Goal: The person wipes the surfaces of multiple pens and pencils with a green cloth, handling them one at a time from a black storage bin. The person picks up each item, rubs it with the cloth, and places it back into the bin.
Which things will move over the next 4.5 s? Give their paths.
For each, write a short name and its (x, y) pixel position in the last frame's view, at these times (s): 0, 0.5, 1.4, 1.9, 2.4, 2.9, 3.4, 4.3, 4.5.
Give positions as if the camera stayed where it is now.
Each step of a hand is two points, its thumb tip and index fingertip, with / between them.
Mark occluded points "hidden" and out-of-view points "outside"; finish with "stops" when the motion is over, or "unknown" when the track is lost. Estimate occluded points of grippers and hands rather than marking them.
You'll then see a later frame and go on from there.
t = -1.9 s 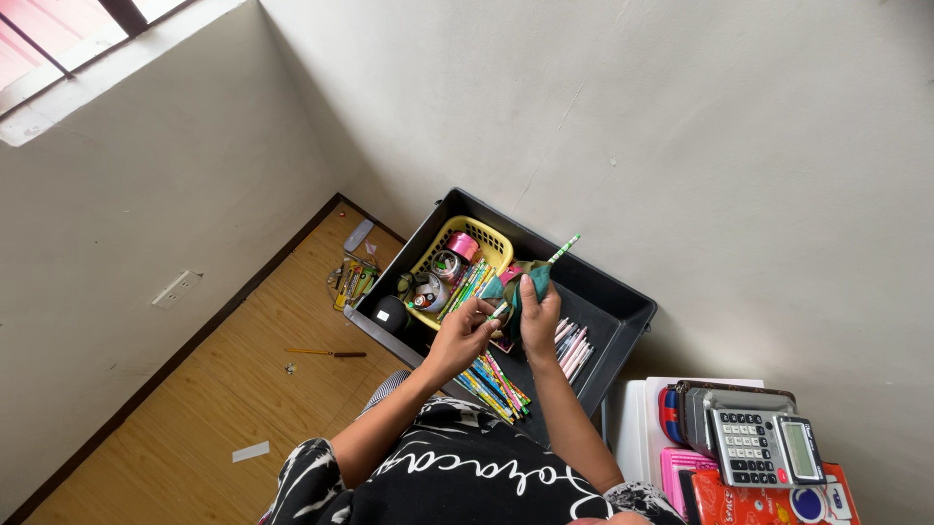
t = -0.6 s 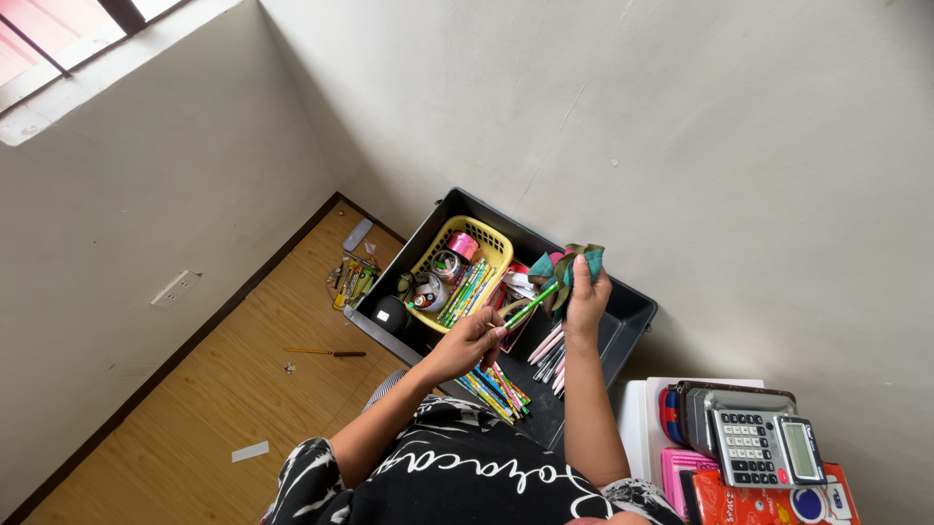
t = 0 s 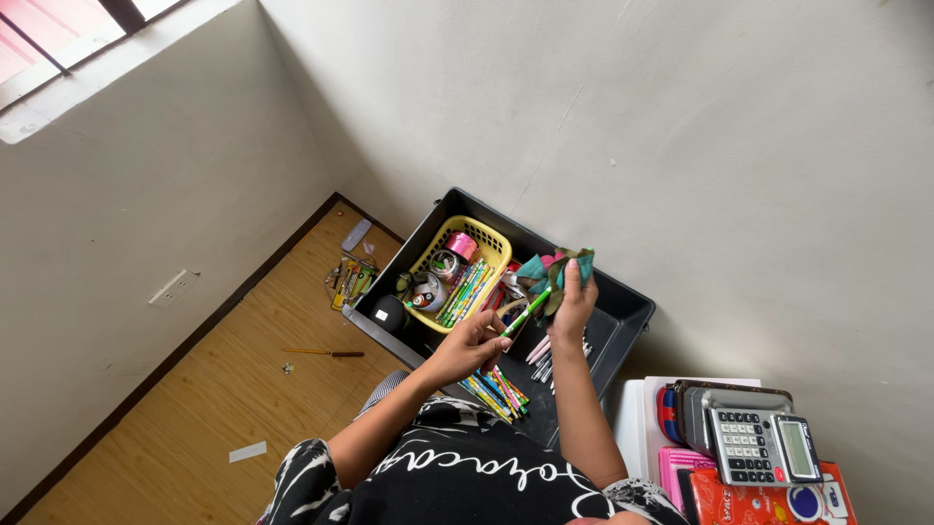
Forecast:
green patterned cloth: (558, 274) (524, 289) (512, 303) (538, 289) (554, 287) (508, 307) (490, 320) (497, 382) (504, 396)
green patterned pencil: (533, 306) (535, 286) (531, 280) (539, 295) (533, 318) (524, 290) (497, 269) (483, 359) (489, 371)
left hand: (508, 341)/(501, 341) (505, 336)/(494, 333) (502, 331)/(490, 331) (507, 340)/(499, 339) (512, 361)/(504, 350) (508, 349)/(480, 288) (497, 347)/(466, 283) (450, 302)/(439, 282) (443, 302)/(432, 283)
right hand: (575, 262)/(562, 256) (537, 277)/(526, 284) (514, 296)/(506, 296) (551, 276)/(542, 285) (568, 278)/(556, 271) (517, 296)/(504, 299) (490, 316)/(479, 315) (491, 390)/(495, 382) (499, 405)/(503, 389)

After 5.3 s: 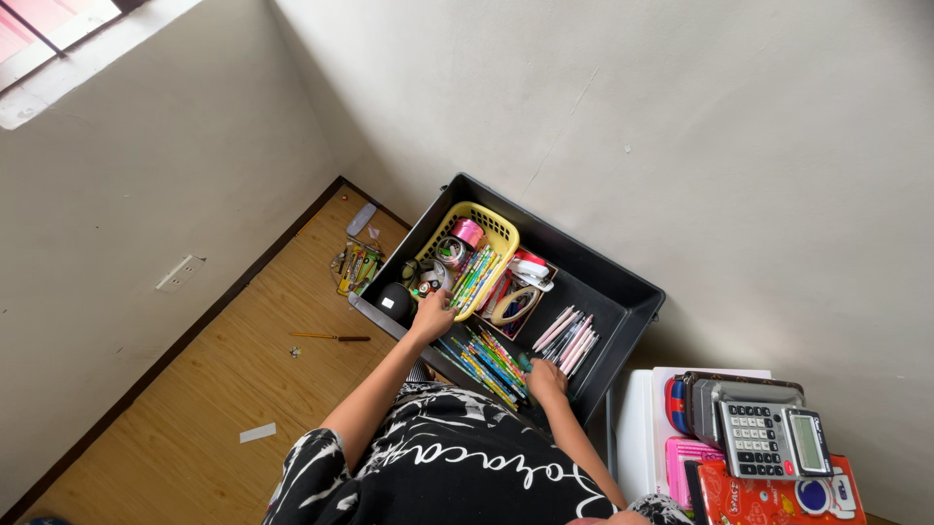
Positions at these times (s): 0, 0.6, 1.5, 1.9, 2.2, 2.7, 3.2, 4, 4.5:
green patterned cloth: (524, 363) (583, 337) (602, 332) (602, 336) stops
left hand: (458, 308)/(452, 293) (466, 294)/(463, 282) (482, 286)/(473, 268) (480, 291)/(472, 274) (482, 295)/(469, 274) (478, 298)/(464, 282) (483, 295)/(462, 283) (485, 284)/(465, 272) (479, 289)/(471, 278)
right hand: (522, 372)/(529, 357) (579, 341)/(587, 341) (600, 331)/(606, 339) (600, 331)/(606, 341) (601, 333)/(607, 342) stops

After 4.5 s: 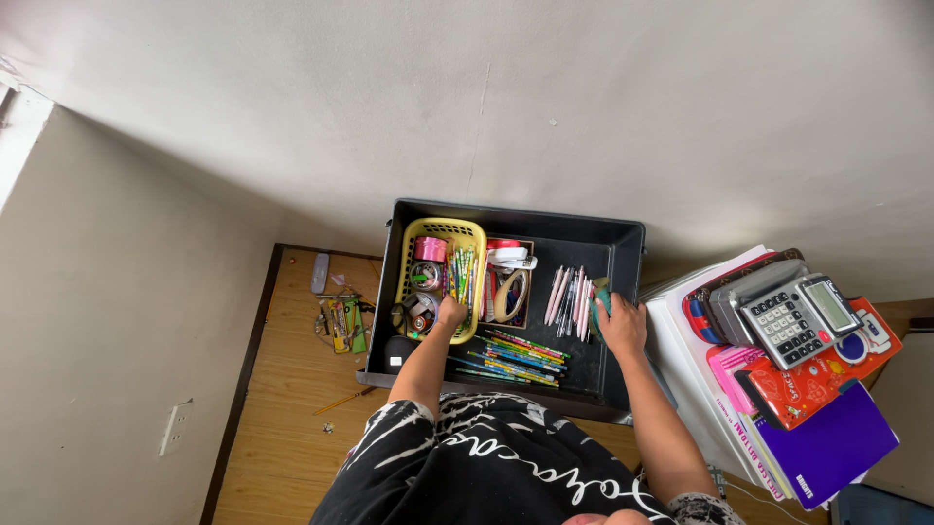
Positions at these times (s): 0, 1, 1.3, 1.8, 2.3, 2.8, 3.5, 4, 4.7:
green patterned cloth: (601, 299) (535, 295) (500, 297) (503, 290) (523, 264) (544, 248) (499, 286) (503, 288) (538, 259)
plain yellow pencil: hidden (478, 281) (491, 279) (499, 286) (508, 294) (516, 289) (511, 262) (514, 265) (516, 291)
green and white patterned pencil: hidden (464, 268) (478, 261) (486, 260) (490, 263) (479, 261) (464, 263) (480, 262) (485, 264)
orange-yellow patterned pencil: hidden (456, 271) (469, 267) (474, 264) (477, 267) (473, 267) (453, 266) (474, 263) (482, 265)
left hand: (468, 302)/(456, 294) (468, 302)/(464, 301) (481, 303)/(475, 301) (486, 308)/(484, 301) (493, 310)/(491, 306) (496, 314)/(491, 311) (487, 308)/(481, 299) (494, 310)/(481, 313) (497, 314)/(488, 317)
right hand: (597, 298)/(607, 304) (547, 286)/(540, 288) (519, 283)/(496, 284) (494, 284)/(495, 282) (525, 254)/(521, 257) (549, 237)/(540, 235) (493, 284)/(491, 285) (495, 285)/(496, 288) (545, 244)/(535, 245)

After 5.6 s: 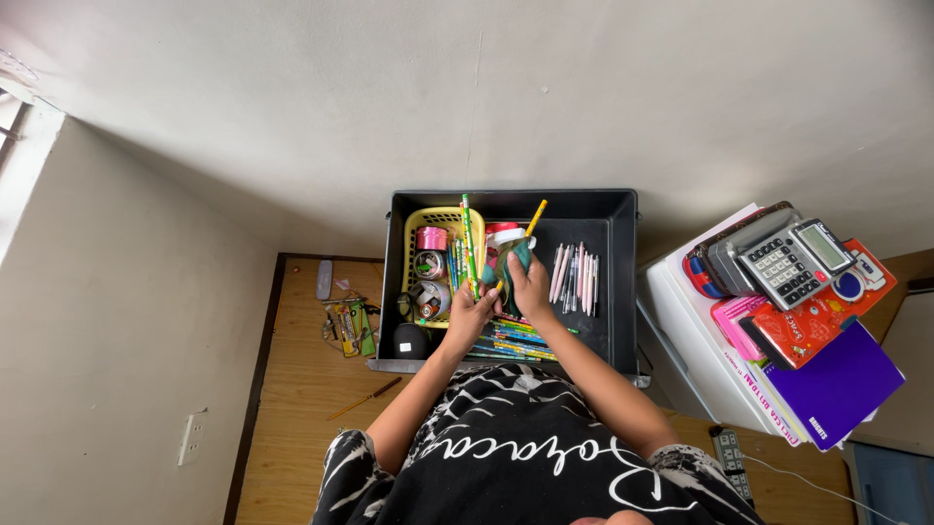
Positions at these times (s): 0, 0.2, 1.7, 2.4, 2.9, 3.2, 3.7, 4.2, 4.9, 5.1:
green patterned cloth: (515, 262) (507, 271) (542, 238) (503, 279) (523, 305) (552, 318) (597, 340) (547, 317) (502, 273) (515, 263)
plain yellow pencil: (522, 245) (519, 242) (518, 274) (512, 245) (503, 285) (515, 318) (528, 322) (528, 322) hidden hidden
green and white patterned pencil: (470, 244) (469, 244) (483, 246) (471, 248) (456, 243) (468, 244) (473, 248) (473, 252) (507, 254) (521, 248)
orange-yellow patterned pencil: (466, 249) (463, 247) (479, 249) (467, 251) (446, 247) (445, 245) (444, 245) (442, 248) (488, 254) (501, 259)
left hand: (494, 289)/(484, 292) (495, 290)/(483, 291) (499, 296)/(486, 300) (493, 295)/(490, 290) (457, 277)/(468, 299) (452, 275)/(459, 296) (455, 277)/(464, 289) (457, 282)/(465, 288) (493, 291)/(495, 299) (496, 294)/(500, 304)
right hand: (511, 255)/(506, 259) (500, 267)/(500, 273) (547, 225)/(536, 225) (493, 283)/(491, 280) (523, 319)/(527, 317) (548, 341)/(540, 326) (562, 333)/(560, 334) (545, 328)/(553, 319) (501, 265)/(494, 266) (517, 254)/(511, 254)

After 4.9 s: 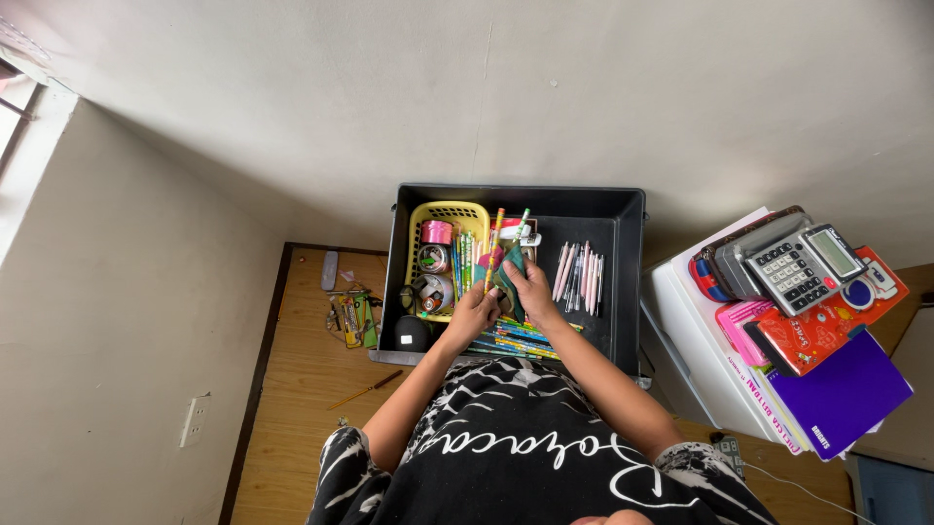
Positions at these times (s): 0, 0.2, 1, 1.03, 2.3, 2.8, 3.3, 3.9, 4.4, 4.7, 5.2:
green patterned cloth: (506, 270) (520, 260) (512, 271) (512, 271) (577, 228) (567, 231) (538, 253) (522, 256) (552, 229) (577, 217) (575, 223)
green and white patterned pencil: (512, 251) (527, 245) (527, 239) (527, 239) (544, 264) (541, 260) (541, 243) (535, 226) (545, 239) (542, 257) (543, 260)
orange-yellow patterned pencil: (493, 251) (507, 255) (504, 251) (504, 250) (526, 255) (511, 246) (516, 251) (512, 243) (523, 249) stops
right hand: (507, 262)/(499, 262) (523, 251)/(517, 251) (500, 273)/(501, 276) (501, 273)/(502, 275) (581, 215)/(571, 220) (577, 217)/(566, 223) (533, 244)/(529, 250) (515, 251)/(512, 254) (550, 220)/(540, 224) (579, 206)/(571, 217) (581, 211)/(571, 219)

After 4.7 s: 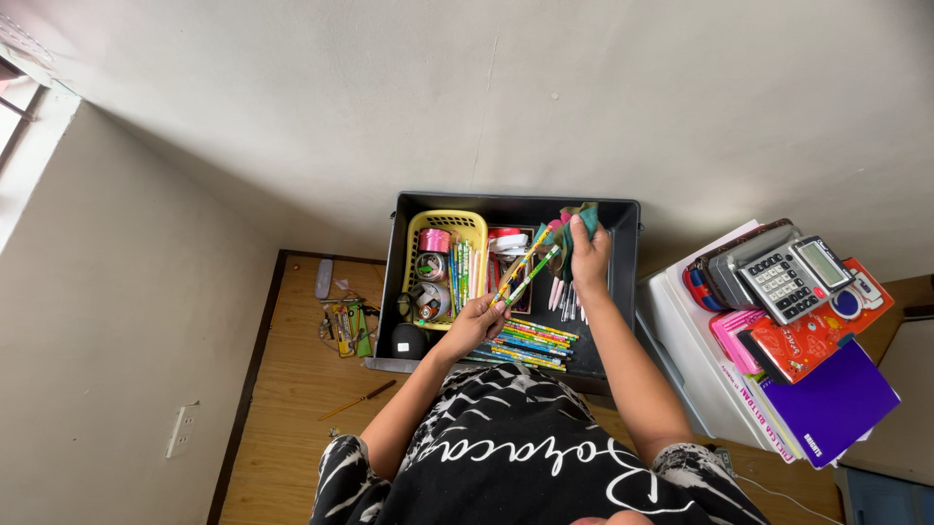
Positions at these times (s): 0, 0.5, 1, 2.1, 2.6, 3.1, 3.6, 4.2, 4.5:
green patterned cloth: (574, 229) (571, 235) (546, 265) (529, 262) (559, 235) (570, 234) (535, 263) (513, 279) (518, 283)
green and white patterned pencil: (539, 268) (539, 271) (548, 258) (537, 240) (545, 255) (538, 271) (541, 243) (526, 236) (531, 236)
orange-yellow patterned pencil: (521, 264) (518, 260) (520, 261) (512, 255) (515, 257) (523, 265) (516, 262) (506, 255) (489, 247)
left hand: (504, 301)/(506, 317) (503, 301)/(506, 316) (505, 302)/(508, 316) (500, 297)/(505, 309) (502, 300)/(505, 313) (508, 307)/(510, 320) (503, 303)/(505, 317) (499, 298)/(501, 310) (486, 290)/(487, 307)
right hand: (576, 219)/(568, 229) (578, 223)/(567, 231) (543, 254)/(534, 263) (519, 255)/(517, 260) (556, 227)/(549, 228) (568, 227)/(558, 231) (526, 254)/(521, 263) (502, 281)/(502, 279) (509, 278)/(512, 275)

